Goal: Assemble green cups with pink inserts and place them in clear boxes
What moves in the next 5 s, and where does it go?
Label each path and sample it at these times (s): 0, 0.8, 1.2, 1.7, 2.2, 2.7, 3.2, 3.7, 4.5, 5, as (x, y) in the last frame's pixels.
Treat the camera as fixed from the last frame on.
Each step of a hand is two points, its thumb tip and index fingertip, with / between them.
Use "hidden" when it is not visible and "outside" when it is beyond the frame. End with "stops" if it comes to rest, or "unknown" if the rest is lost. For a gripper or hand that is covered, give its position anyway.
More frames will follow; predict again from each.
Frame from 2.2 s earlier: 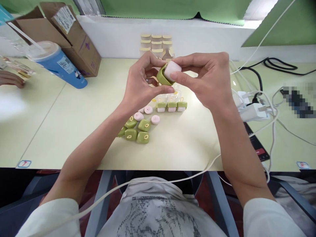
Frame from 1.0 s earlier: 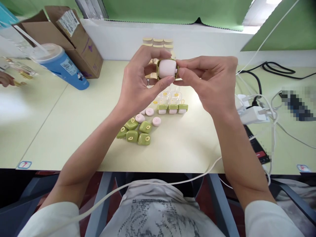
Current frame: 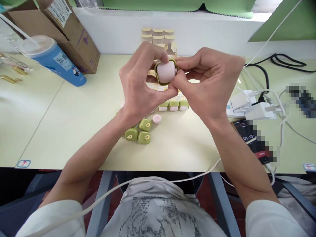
green cup: (158, 72) (179, 60) (177, 64) (178, 56) (179, 62) (180, 57) (185, 58) (183, 58) (178, 62) (183, 64)
pink insert: (166, 72) (166, 61) (163, 58) (158, 52) (165, 61) (167, 56) (173, 56) (170, 60) (168, 65) (172, 67)
left hand: (180, 79)/(166, 69) (179, 85)/(174, 54) (171, 63)/(173, 46) (177, 75)/(170, 37) (176, 98)/(180, 40) (176, 93)/(180, 31) (200, 111)/(207, 27) (181, 90)/(193, 39) (177, 71)/(181, 57) (177, 75)/(183, 61)
right hand: (168, 73)/(179, 79) (169, 80)/(165, 44) (168, 82)/(167, 50) (172, 78)/(174, 45) (179, 70)/(183, 52) (170, 64)/(189, 64) (168, 70)/(194, 60) (175, 63)/(191, 59) (174, 74)/(187, 63) (170, 93)/(188, 62)

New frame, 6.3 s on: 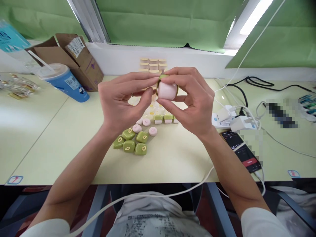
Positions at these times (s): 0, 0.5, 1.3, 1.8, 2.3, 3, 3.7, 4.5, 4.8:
green cup: (162, 79) (163, 79) (167, 76) (158, 91) (163, 89) (160, 99) (150, 118) stops
pink insert: (167, 90) (165, 91) (167, 90) (165, 90) (171, 86) (156, 102) (153, 112) (149, 122) (149, 122)
left hand: (162, 92)/(164, 80) (151, 94)/(171, 73) (165, 95)/(171, 75) (159, 101)/(159, 89) unknown
right hand: (159, 100)/(159, 85) (159, 98)/(156, 86) (158, 99)/(158, 82) (160, 99)/(162, 84) (163, 99)/(167, 81) (155, 110)/(153, 96) (150, 119)/(142, 118) (176, 110)/(175, 102) (162, 114)/(163, 116)

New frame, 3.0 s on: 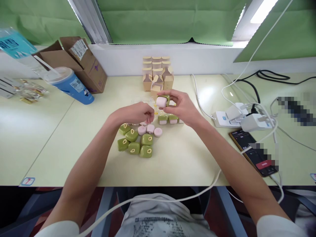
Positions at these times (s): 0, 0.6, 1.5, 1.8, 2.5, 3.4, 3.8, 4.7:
green cup: (165, 99) (155, 118) stops
pink insert: (161, 102) (157, 112) (154, 123) stops
green cup: (146, 151) (146, 151) (146, 151) (146, 151) (146, 151) (145, 162) (140, 155) (132, 169)
left hand: (144, 120)/(149, 123) (149, 119)/(155, 112) (141, 114)/(137, 99) unknown
right hand: (161, 111)/(158, 95) (155, 120)/(147, 118) (181, 109)/(181, 100) (168, 114)/(168, 116) (154, 138)/(148, 132) (138, 141)/(136, 123) (140, 141)/(139, 126) (181, 142)/(185, 126)

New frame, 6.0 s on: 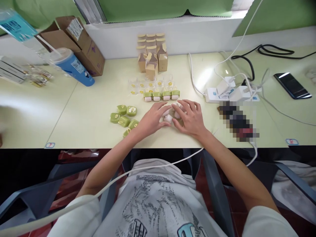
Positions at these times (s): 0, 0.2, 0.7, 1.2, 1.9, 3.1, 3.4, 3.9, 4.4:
green cup: (128, 133) (128, 133) (128, 133) (128, 133) (128, 133) (130, 137) (124, 129) (145, 113) (152, 114)
pink insert: (168, 120) (164, 121) (164, 121) (164, 121) (164, 121) (165, 122) (164, 115) (161, 110) (161, 113)
left hand: (169, 124)/(173, 109) (149, 110)/(150, 101) (151, 100)/(153, 95) (151, 100)/(151, 96) (148, 96)/(149, 97) (134, 139)/(131, 126) (131, 134)/(123, 119) (150, 122)/(146, 101) (152, 118)/(158, 105)
right hand: (173, 119)/(171, 106) (180, 108)/(177, 98) (174, 99)/(171, 93) (170, 99)/(169, 93) (169, 96)/(167, 94) (166, 125)/(161, 121) (162, 120)/(161, 109) (160, 120)/(162, 105) (160, 119)/(161, 106)

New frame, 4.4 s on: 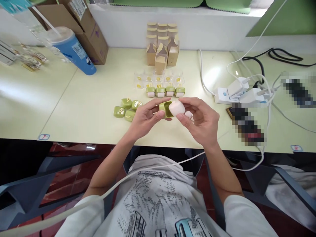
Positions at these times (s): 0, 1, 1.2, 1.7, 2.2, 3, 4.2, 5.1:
green cup: (166, 109) (163, 110) (163, 111) (160, 109) (163, 114) (163, 113) (180, 99) (180, 113)
pink insert: (177, 108) (170, 109) (170, 109) (166, 107) (169, 114) (169, 113) (173, 100) (172, 114)
left hand: (167, 113)/(173, 99) (175, 125)/(171, 101) (174, 119)/(173, 104) (173, 116)/(169, 104) (175, 120)/(172, 109) (174, 123)/(173, 106) (172, 120)/(169, 96) (170, 120)/(172, 105)
right hand: (176, 115)/(177, 100) (171, 114)/(168, 104) (172, 114)/(168, 105) (173, 114)/(172, 105) (174, 117)/(172, 111) (180, 115)/(172, 110) (175, 108)/(180, 92) (181, 113)/(166, 106)

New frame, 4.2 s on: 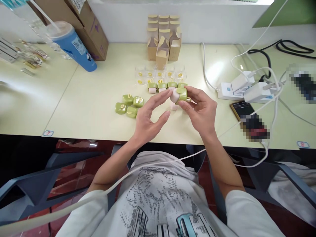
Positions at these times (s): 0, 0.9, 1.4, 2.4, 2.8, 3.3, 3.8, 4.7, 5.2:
green cup: (182, 94) (182, 108) (180, 110) (174, 102) (189, 81) (141, 83) (142, 87) stops
pink insert: (175, 96) (174, 109) (172, 113) (168, 107) (182, 84) hidden hidden (143, 90) (143, 90)
green cup: hidden hidden hidden hidden (142, 117) (142, 117) (142, 117) (142, 116) (162, 103)
left hand: (173, 116)/(170, 92) (171, 115)/(173, 101) (171, 114)/(171, 103) (159, 103)/(161, 94) (143, 103)/(143, 96) (129, 92)/(128, 84) (130, 93)/(129, 84) (143, 122)/(151, 115) (167, 114)/(167, 95)
right hand: (177, 104)/(182, 87) (183, 108)/(168, 102) (180, 110)/(167, 102) (178, 105)/(169, 93) (181, 87)/(181, 73) (140, 88)/(136, 81) (143, 92)/(141, 87) (177, 102)/(171, 99) (175, 117)/(177, 97)

